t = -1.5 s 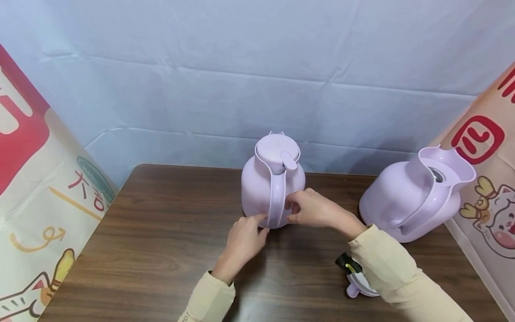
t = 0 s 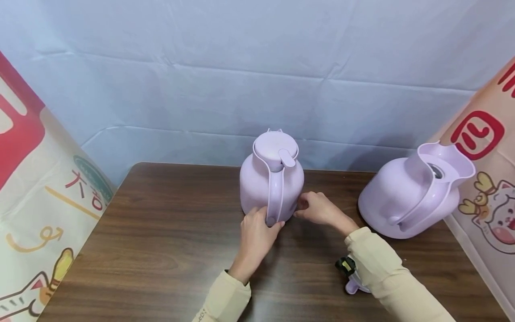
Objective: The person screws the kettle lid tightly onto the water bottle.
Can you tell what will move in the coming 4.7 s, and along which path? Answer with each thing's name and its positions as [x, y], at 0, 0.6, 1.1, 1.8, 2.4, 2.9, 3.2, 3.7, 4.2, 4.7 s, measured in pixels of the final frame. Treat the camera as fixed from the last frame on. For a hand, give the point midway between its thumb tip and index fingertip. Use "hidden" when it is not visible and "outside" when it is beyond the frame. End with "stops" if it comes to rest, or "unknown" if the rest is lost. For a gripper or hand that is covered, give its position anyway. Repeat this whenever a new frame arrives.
lilac thermos kettle: [272, 183] [272, 183] [272, 184] [269, 183] [262, 184] [245, 181] [233, 178] [214, 174] [202, 170] [193, 168]
lilac kettle lid with lever: [276, 147] [276, 147] [276, 147] [272, 147] [265, 146] [245, 143] [231, 141] [209, 137] [195, 133] [183, 130]
left hand: [283, 219] [286, 219] [285, 221] [276, 221] [259, 221] [240, 219] [228, 214] [208, 207] [195, 201] [184, 197]
right hand: [303, 212] [304, 212] [303, 214] [304, 213] [304, 212] [304, 214] [304, 218] [302, 224] [303, 226] [304, 231]

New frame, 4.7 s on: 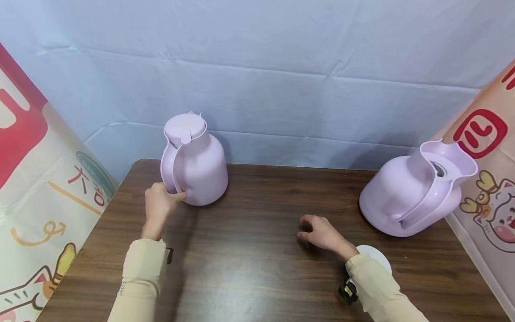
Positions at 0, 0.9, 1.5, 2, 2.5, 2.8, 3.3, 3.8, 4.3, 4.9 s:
lilac thermos kettle: [195, 165] [186, 160] stops
lilac kettle lid with lever: [185, 127] [176, 122] stops
left hand: [187, 194] [177, 187] [177, 185] [178, 186] [183, 196] [194, 204] [215, 224] [237, 238] [239, 251] [239, 252]
right hand: [305, 228] [309, 243] [310, 243] [310, 243] [309, 241] [312, 235] [329, 228] [358, 228] [382, 234] [408, 235]

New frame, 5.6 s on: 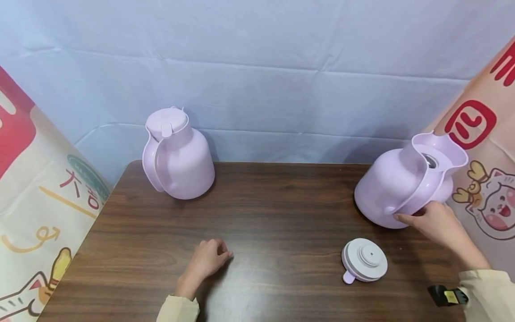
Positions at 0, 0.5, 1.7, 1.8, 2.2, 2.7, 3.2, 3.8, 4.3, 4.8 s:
lilac thermos kettle: [407, 183] [407, 183] [406, 183] [405, 183] [402, 183] [390, 181] [372, 178] [346, 176] [325, 174] [308, 175]
left hand: [235, 253] [235, 255] [233, 255] [233, 254] [233, 254] [232, 253] [236, 250] [242, 246] [248, 240] [255, 229]
right hand: [407, 209] [405, 206] [405, 207] [407, 205] [406, 204] [394, 202] [379, 202] [353, 202] [332, 202] [317, 205]

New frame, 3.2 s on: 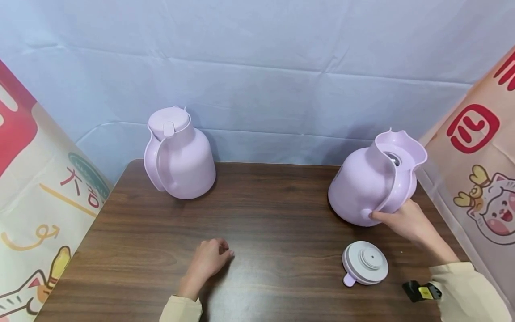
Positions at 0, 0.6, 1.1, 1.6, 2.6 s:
lilac thermos kettle: [374, 181] [348, 178] [327, 176] [310, 176] [288, 178]
left hand: [237, 251] [242, 247] [249, 241] [256, 230] [267, 200]
right hand: [381, 204] [355, 204] [334, 204] [318, 207] [295, 210]

